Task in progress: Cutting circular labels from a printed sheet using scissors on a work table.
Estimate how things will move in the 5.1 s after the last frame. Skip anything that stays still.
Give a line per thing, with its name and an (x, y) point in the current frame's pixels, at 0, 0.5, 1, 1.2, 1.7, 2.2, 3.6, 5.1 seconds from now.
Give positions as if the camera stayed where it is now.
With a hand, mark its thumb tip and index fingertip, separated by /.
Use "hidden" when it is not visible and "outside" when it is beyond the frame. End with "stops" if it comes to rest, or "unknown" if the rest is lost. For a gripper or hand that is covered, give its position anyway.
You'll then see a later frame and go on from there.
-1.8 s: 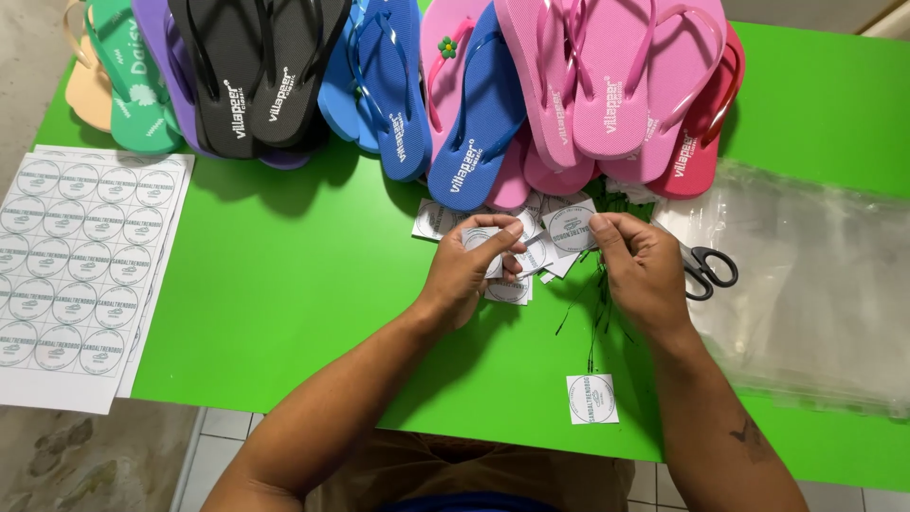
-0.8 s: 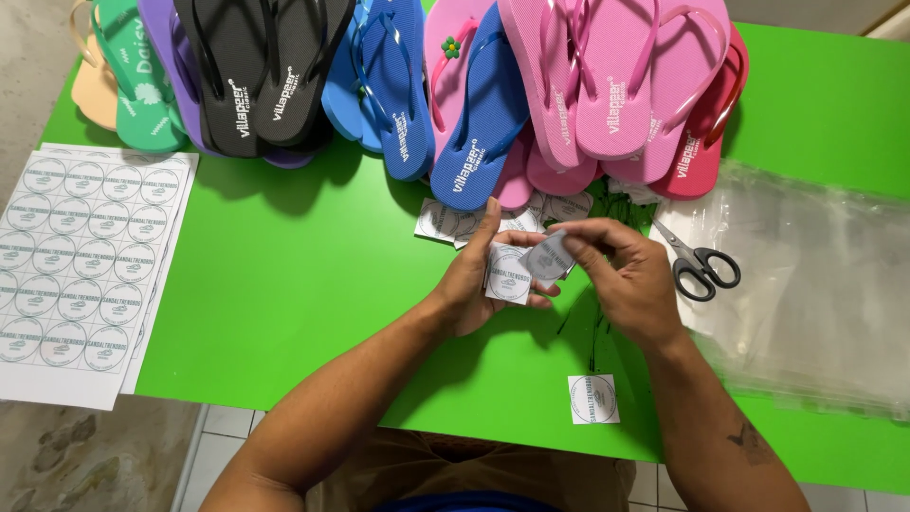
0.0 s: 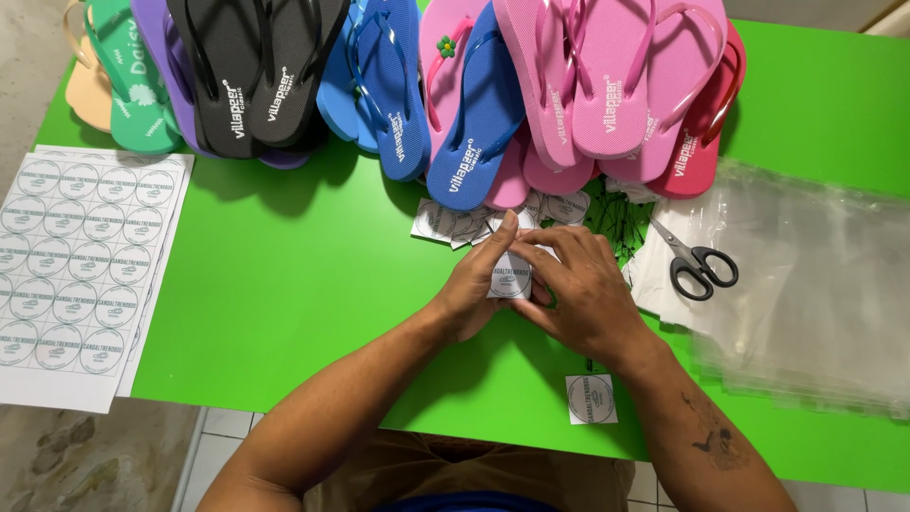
stack of cut paper labels: (509, 274) (461, 236) (466, 238) (467, 239) (577, 402) hidden (477, 236) (503, 255)
square paper label: (591, 400) (591, 400) (591, 400) (591, 400) (597, 403) (592, 381) (535, 361) (504, 251)
left hand: (510, 215)/(548, 238) (479, 199)/(484, 205) (495, 208)/(497, 217) (491, 206)/(498, 218) (599, 420)/(619, 377) (594, 393)/(593, 351) (514, 232)/(507, 222) (529, 240)/(535, 229)
right hand: (512, 297)/(510, 240) (552, 237)/(561, 234) (528, 231)/(545, 234) (535, 228)/(550, 235) (587, 213)/(593, 222) (587, 212)/(594, 220) (541, 360)/(525, 343) (522, 264)/(525, 281)

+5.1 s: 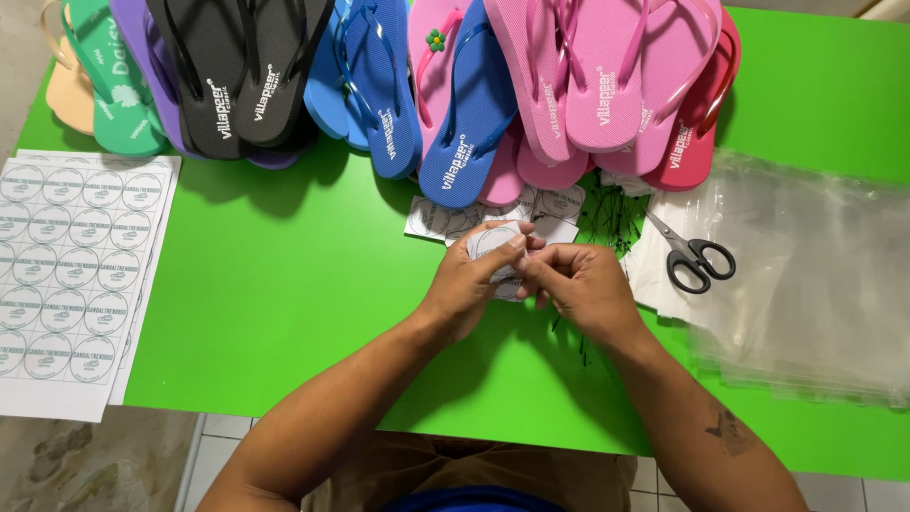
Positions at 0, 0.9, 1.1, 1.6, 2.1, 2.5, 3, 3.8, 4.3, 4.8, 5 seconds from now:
stack of cut paper labels: (496, 252) (455, 223) (461, 226) (465, 230) (470, 234) (488, 267) (497, 281) (465, 247) (462, 246) (449, 230) (439, 222)
square paper label: hidden (516, 252) (516, 252) (525, 251) (553, 235) (515, 268) (497, 280) hidden hidden hidden hidden
left hand: (522, 236)/(529, 224) (480, 217)/(472, 214) (478, 236)/(472, 221) (500, 251)/(494, 240) (516, 220)/(504, 225) (468, 185)/(538, 240) (494, 202)/(537, 250) (489, 206)/(490, 206) (490, 209)/(492, 208) (483, 204)/(481, 200) (470, 197)/(470, 193)
right hand: (517, 260)/(519, 277) (560, 222)/(555, 214) (576, 224)/(582, 223) (516, 266)/(554, 251) (572, 229)/(581, 238) (544, 258)/(545, 259) (488, 323)/(502, 230) (571, 229)/(587, 215) (557, 241)/(577, 234) (564, 235)/(574, 209) (556, 248)/(567, 210)

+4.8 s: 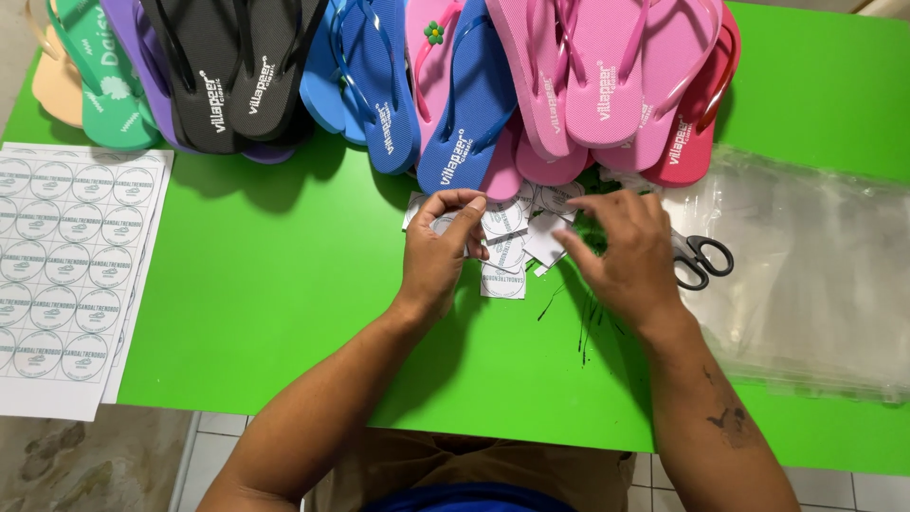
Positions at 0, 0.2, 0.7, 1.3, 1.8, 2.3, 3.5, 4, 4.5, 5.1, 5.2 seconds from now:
stack of cut paper labels: (448, 226) (437, 219) hidden hidden hidden hidden hidden hidden (465, 241) (479, 244) (457, 231)
square paper label: hidden hidden (520, 259) (526, 279) (525, 274) (505, 266) (506, 272) (503, 272) (534, 235) (539, 229) (515, 237)
square paper label: (503, 282) (503, 282) (515, 277) (523, 301) (521, 294) (512, 283) (509, 273) stops
left hand: (482, 200)/(480, 196) (469, 193)/(468, 188) (486, 228)/(486, 217) (510, 282)/(502, 251) (509, 282)/(505, 259) (501, 290)/(493, 236) (492, 247)/(493, 237) (486, 222)/(480, 212) (442, 172)/(509, 217) (520, 225)/(520, 226) (499, 203)/(500, 206)
right hand: (563, 231)/(573, 206) (555, 244)/(566, 206) (515, 292)/(521, 248) (520, 294)/(529, 257) (527, 291)/(532, 245) (531, 260)/(539, 237) (518, 259)/(531, 242) (506, 288)/(528, 260) (548, 230)/(556, 224) (536, 233)/(543, 214) (532, 239)/(537, 228)

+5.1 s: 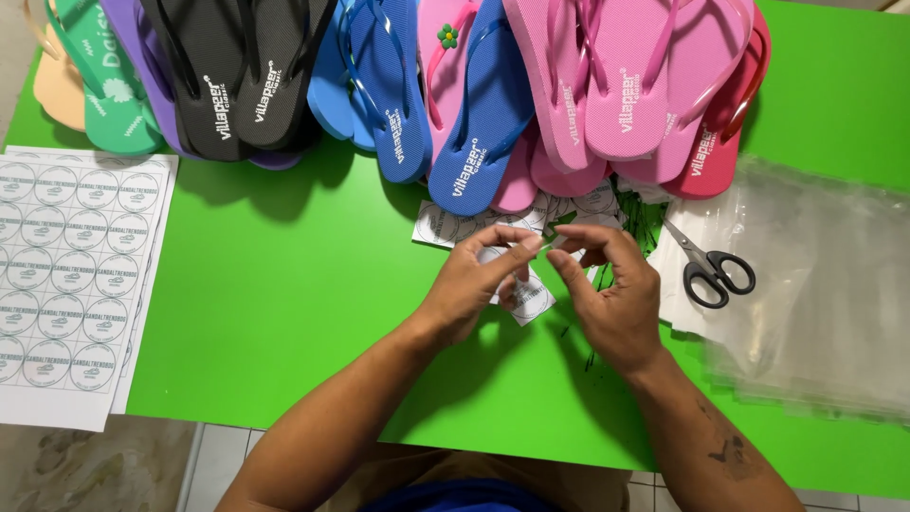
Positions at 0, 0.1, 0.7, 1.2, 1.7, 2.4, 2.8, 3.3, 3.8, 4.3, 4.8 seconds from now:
stack of cut paper labels: (492, 259) (470, 246) hidden hidden (500, 271) (511, 311) (514, 292) (510, 291) (504, 283) (490, 270) (473, 263)
square paper label: (555, 246) (530, 254) hidden hidden hidden hidden hidden hidden hidden hidden hidden
square paper label: (529, 299) (529, 299) (525, 299) (531, 300) (535, 262) (513, 309) hidden hidden hidden hidden hidden
left hand: (535, 242)/(534, 240) (514, 219)/(514, 219) (526, 269)/(530, 249) (527, 311)/(527, 264) (551, 276)/(542, 276) (507, 219)/(577, 276) (514, 222)/(558, 262) (554, 258)/(553, 263) (538, 237)/(551, 257) (515, 225)/(511, 224) (487, 224)/(490, 224)
right hand: (552, 252)/(560, 232) (547, 256)/(553, 245) (532, 302)/(539, 274) (543, 298)/(545, 284) (557, 263)/(563, 253) (524, 311)/(525, 272) (503, 333)/(519, 247) (504, 324)/(520, 257) (563, 242)/(585, 226) (587, 219)/(605, 211) (531, 238)/(555, 240)

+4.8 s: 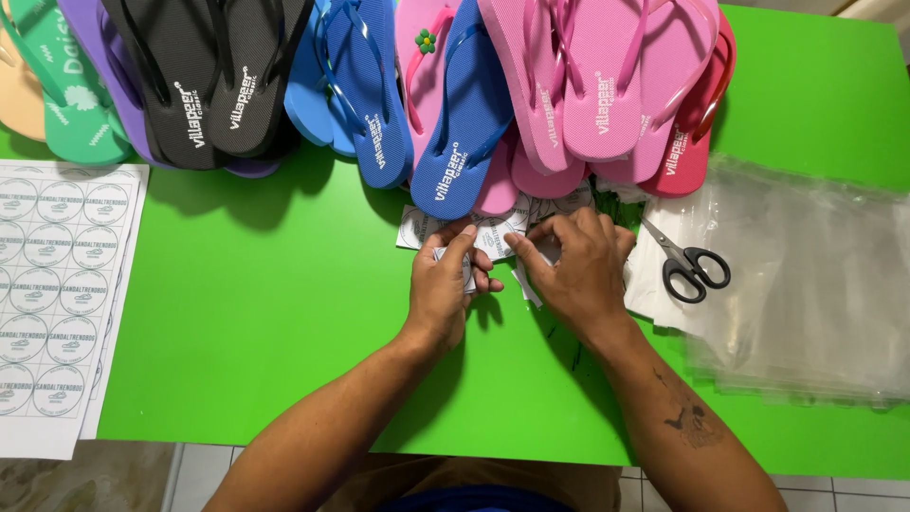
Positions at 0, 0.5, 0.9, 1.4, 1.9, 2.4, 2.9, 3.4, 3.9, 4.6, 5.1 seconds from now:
stack of cut paper labels: (458, 267) (461, 268) (495, 294) (493, 292) (492, 284) (496, 288) (472, 265) hidden hidden (501, 276) (519, 295)
square paper label: (542, 245) (535, 225) (498, 292) (493, 292) hidden hidden hidden hidden hidden hidden hidden
loose bunch of cut paper labels: hidden (530, 225) (530, 225) (530, 225) (529, 227) (513, 224) (509, 239) (518, 233) (542, 243) (511, 261) (527, 291)
left hand: (471, 228)/(473, 227) (453, 214)/(486, 231) (494, 223)/(535, 260) (496, 224)/(533, 257) (509, 268)/(503, 249) (494, 269)/(489, 259) (497, 251)/(475, 252) (484, 271)/(488, 270) (549, 281)/(521, 259) (518, 242)/(519, 238) (531, 283)/(541, 259)
right hand: (514, 240)/(538, 242) (567, 222)/(562, 237) (518, 274)/(517, 263) (490, 314)/(494, 259) (553, 256)/(528, 243) (559, 270)/(517, 237) (566, 294)/(524, 270) (561, 243)/(561, 237) (565, 246)/(571, 245) (525, 266)/(548, 265) (539, 323)/(527, 225)

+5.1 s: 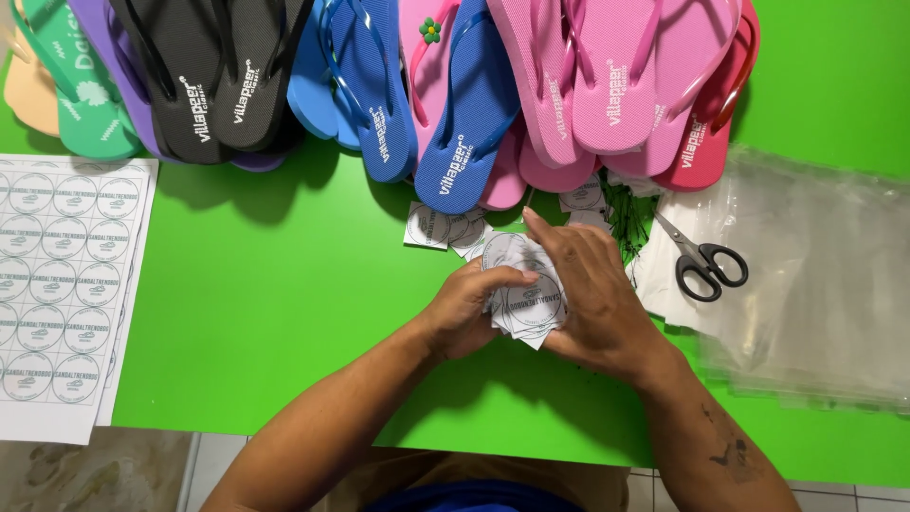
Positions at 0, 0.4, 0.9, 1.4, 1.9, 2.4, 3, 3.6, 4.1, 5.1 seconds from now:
stack of cut paper labels: (523, 292) (514, 279) (514, 278) (517, 292) (519, 299) (515, 301) (529, 284) (543, 262) (537, 262) (521, 254)
loose bunch of cut paper labels: (523, 292) (514, 279) (514, 278) (517, 292) (519, 299) (515, 301) (529, 284) (543, 261) (537, 262) (521, 254)
left hand: (536, 280)/(547, 255) (532, 285)/(535, 257) (540, 273)/(555, 267) (511, 230)/(570, 265) (486, 212)/(569, 282) (539, 252)/(565, 289) (555, 271)/(565, 254) (527, 269)/(529, 250) (525, 275)/(526, 252) (520, 267)/(521, 245)
right hand: (544, 321)/(532, 220) (494, 367)/(517, 216) (498, 332)/(519, 217) (557, 249)/(546, 255) (551, 273)/(547, 270) (499, 365)/(502, 252) (539, 280)/(545, 267) (536, 273)/(542, 247) (562, 243)/(559, 228) (524, 271)/(528, 211)

